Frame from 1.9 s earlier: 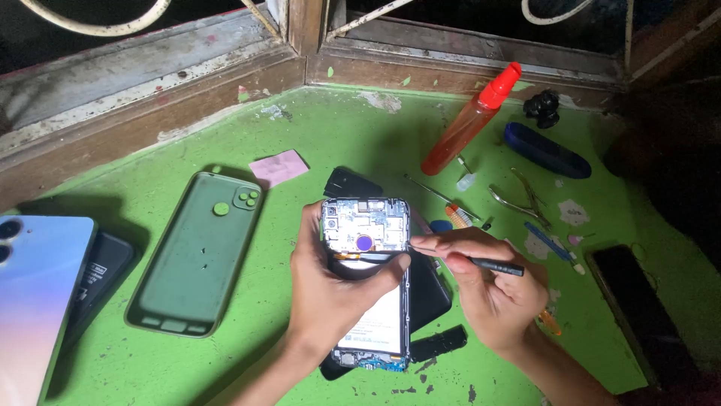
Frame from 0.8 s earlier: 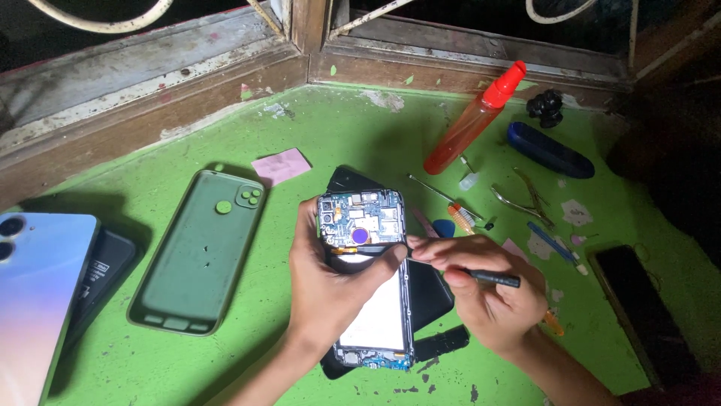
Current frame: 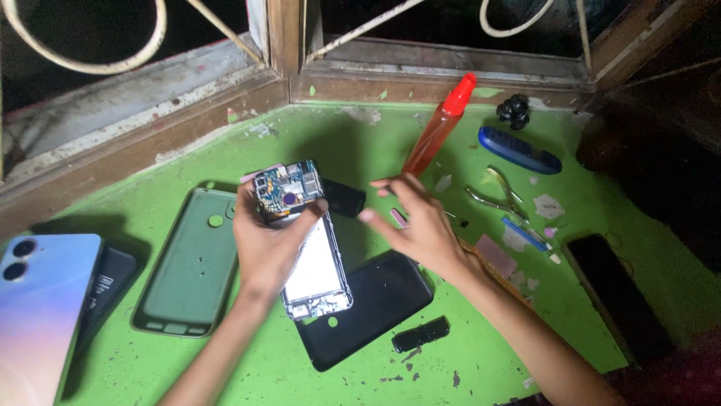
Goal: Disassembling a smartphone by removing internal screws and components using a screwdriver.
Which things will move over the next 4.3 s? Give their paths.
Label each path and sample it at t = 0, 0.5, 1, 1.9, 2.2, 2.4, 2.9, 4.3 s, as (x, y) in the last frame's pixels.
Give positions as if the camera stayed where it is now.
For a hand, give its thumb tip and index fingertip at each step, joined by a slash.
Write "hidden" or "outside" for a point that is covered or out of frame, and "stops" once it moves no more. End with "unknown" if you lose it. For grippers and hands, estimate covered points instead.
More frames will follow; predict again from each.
opened smartphone with exposed battery: (304, 241) (328, 260) (331, 263) (333, 270) (332, 269) (333, 270) (333, 270) (342, 269)
black motherboard cover: (341, 198) (370, 198) (373, 200) (328, 220) (327, 219) (328, 219) (329, 217) (346, 218)
left hand: (329, 208)/(280, 180) (362, 230)/(315, 195) (364, 234)/(321, 199) (368, 242)/(327, 202) (370, 243)/(329, 205) (370, 244)/(327, 207) (371, 241)/(327, 204) (333, 227)/(339, 198)
right hand: (369, 208)/(370, 181) (352, 219)/(362, 180) (353, 221)/(363, 184) (357, 238)/(349, 204) (353, 237)/(347, 205) (349, 233)/(341, 206) (352, 224)/(345, 198) (373, 215)/(368, 199)

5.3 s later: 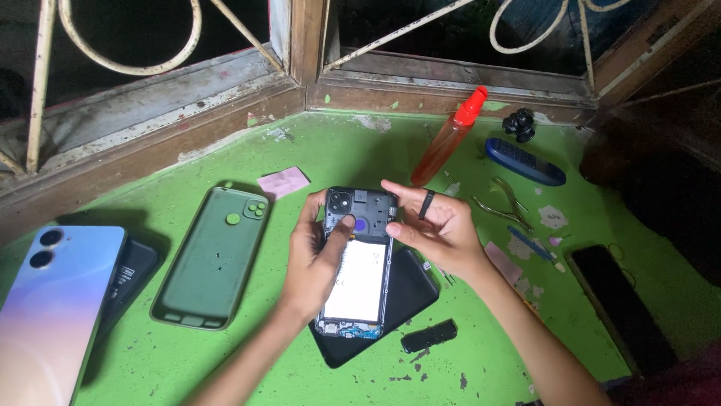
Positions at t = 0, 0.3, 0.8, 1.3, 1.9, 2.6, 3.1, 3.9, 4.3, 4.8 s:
opened smartphone with exposed battery: (356, 265) (357, 267) (360, 268) (365, 273) (370, 272) (341, 255) (331, 250) (336, 256) (331, 269) (349, 261)
small black screwdriver: (425, 208) (426, 207) (428, 207) (434, 205) (435, 202) (409, 187) (386, 175) (382, 173) (259, 220) (223, 251)
black motherboard cover: (362, 213) (364, 218) (368, 219) (374, 224) (376, 220) (345, 205) (333, 201) (334, 205) (340, 200) (349, 202)
left hand: (346, 222)/(350, 198) (351, 226)/(354, 205) (343, 217)/(363, 214) (349, 222)/(368, 214) (363, 225)/(378, 205) (357, 223)/(345, 177) (346, 213)/(331, 176) (348, 221)/(327, 180) (338, 225)/(324, 197) (349, 210)/(326, 174)
right hand: (385, 232)/(384, 189) (385, 234)/(382, 194) (389, 235)/(388, 195) (392, 220)/(393, 194) (395, 210)/(395, 190) (365, 190)/(365, 184) (337, 174)/(352, 181) (346, 178)/(356, 187) (266, 236)/(261, 238) (231, 274)/(235, 268)

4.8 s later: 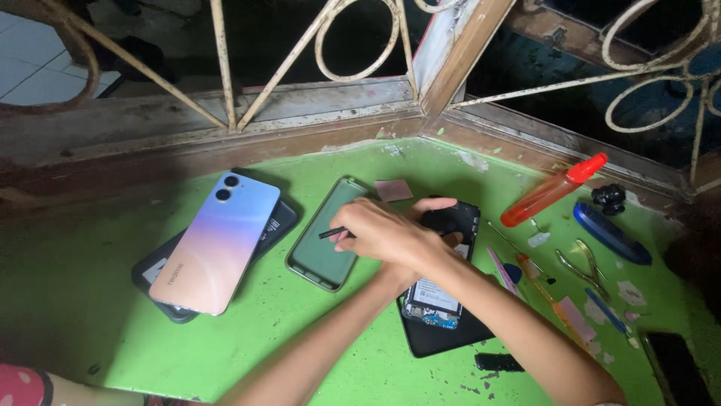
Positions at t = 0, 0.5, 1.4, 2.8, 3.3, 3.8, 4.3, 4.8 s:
small black screwdriver: (336, 232) (325, 217) (315, 250) (328, 245) (317, 251) (525, 179) (522, 204) (512, 216)
left hand: (453, 226)/(441, 191) (453, 231)/(443, 193) (456, 235)/(450, 198) (460, 243)/(452, 207) (457, 242)/(450, 201) (467, 243)/(455, 200) (470, 256)/(463, 206) (469, 254)/(463, 208)
right hand: (338, 253)/(340, 249) (335, 239)/(336, 241) (345, 251)/(337, 256) (337, 252)/(347, 258) (343, 264)/(341, 264) (499, 198)/(495, 195) (496, 222)/(496, 214) (490, 226)/(485, 219)

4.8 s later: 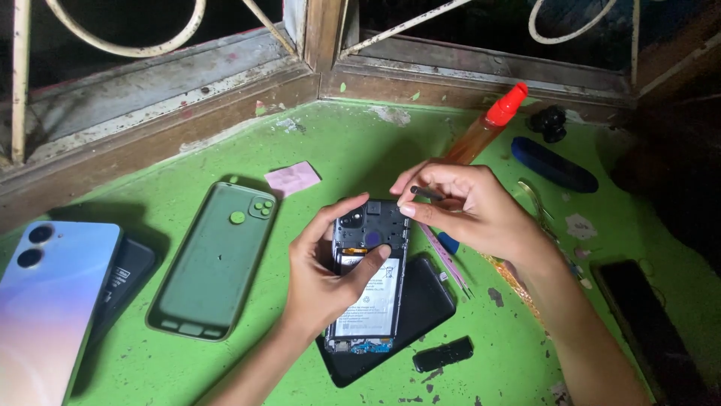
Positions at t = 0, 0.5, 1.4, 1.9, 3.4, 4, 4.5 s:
small black screwdriver: (427, 194) (432, 203) (426, 220) (428, 221) (430, 194) (426, 196) (421, 163)
left hand: (385, 252)/(366, 197) (393, 255)/(375, 205) (391, 250)/(376, 206) (392, 252)/(380, 207) (388, 249)/(371, 203) (387, 247)/(370, 203) (382, 245)/(365, 202)
right hand: (403, 212)/(397, 205) (410, 224)/(400, 209) (415, 223)/(402, 221) (414, 227)/(401, 224) (394, 219)/(391, 202) (394, 215)/(387, 202) (424, 161)/(393, 155)

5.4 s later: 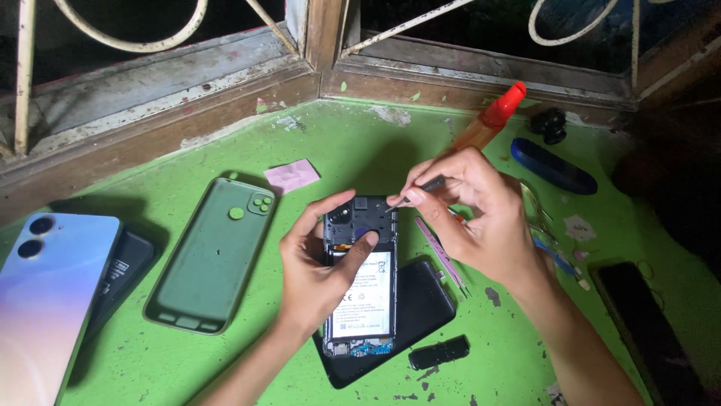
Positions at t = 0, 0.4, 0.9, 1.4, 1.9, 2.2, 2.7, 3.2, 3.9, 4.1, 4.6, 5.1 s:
opened smartphone with exposed battery: (360, 275) (360, 276) (362, 277) (365, 279) (384, 292) (425, 299) (401, 295) (400, 297) (405, 304) (405, 304) (409, 307) (413, 310)
small black screwdriver: (417, 193) (412, 190) (412, 193) (408, 211) (438, 224) (447, 225) (459, 228) (456, 240) (457, 243) (458, 245) (460, 249) (468, 246)
black motherboard cover: (360, 220) (360, 221) (362, 221) (365, 222) (386, 233) (427, 237) (405, 237) (403, 241) (408, 245) (409, 245) (411, 247) (417, 251)
left hand: (375, 238)/(356, 194) (377, 238)/(356, 193) (378, 240)/(357, 195) (381, 242)/(359, 196) (400, 252)/(380, 200) (444, 259)/(426, 203) (416, 256)/(401, 205) (417, 259)/(401, 209) (422, 263)/(407, 212) (424, 264)/(410, 212) (428, 265)/(411, 212) (432, 272)/(417, 220)
right hand: (410, 197)/(419, 184) (410, 194)/(419, 180) (404, 200)/(419, 188) (395, 217)/(399, 203) (449, 220)/(440, 208) (483, 228)/(489, 224) (470, 223)/(477, 214) (465, 241)/(458, 230) (480, 239)/(463, 219) (464, 244)/(455, 239) (477, 244)/(461, 232) (464, 240)/(470, 236)

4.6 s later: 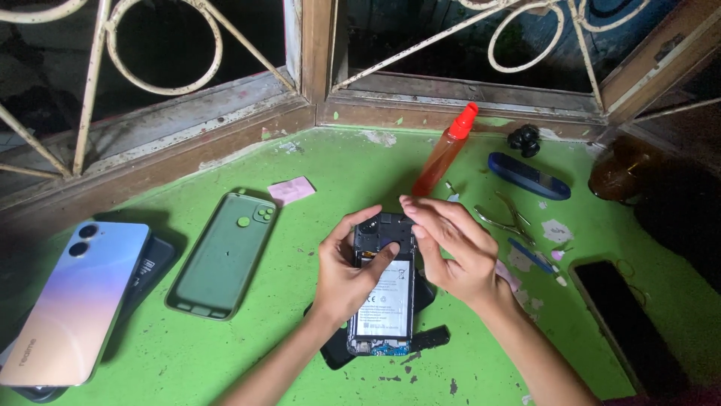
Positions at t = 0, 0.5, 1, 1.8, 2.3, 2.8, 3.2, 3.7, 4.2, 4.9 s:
small black screwdriver: (410, 223) (419, 222) (418, 217) (413, 222) (411, 225) (413, 218) (413, 223) (428, 222) stops
left hand: (397, 248)/(382, 204) (401, 254)/(387, 211) (400, 250)/(385, 208) (400, 255)/(385, 212) (402, 257)/(388, 215) (401, 251)/(384, 208) (402, 255)/(386, 212) (400, 253)/(385, 212) (402, 257)/(387, 215) (405, 260)/(390, 217)
right hand: (425, 220)/(408, 208) (416, 218)/(419, 213) (422, 217)/(417, 200) (420, 218)/(418, 219) (418, 217)/(416, 218) (428, 214)/(410, 202) (423, 219)/(420, 210) (418, 217)/(424, 214) (419, 220)/(429, 216) (417, 221)/(431, 215)

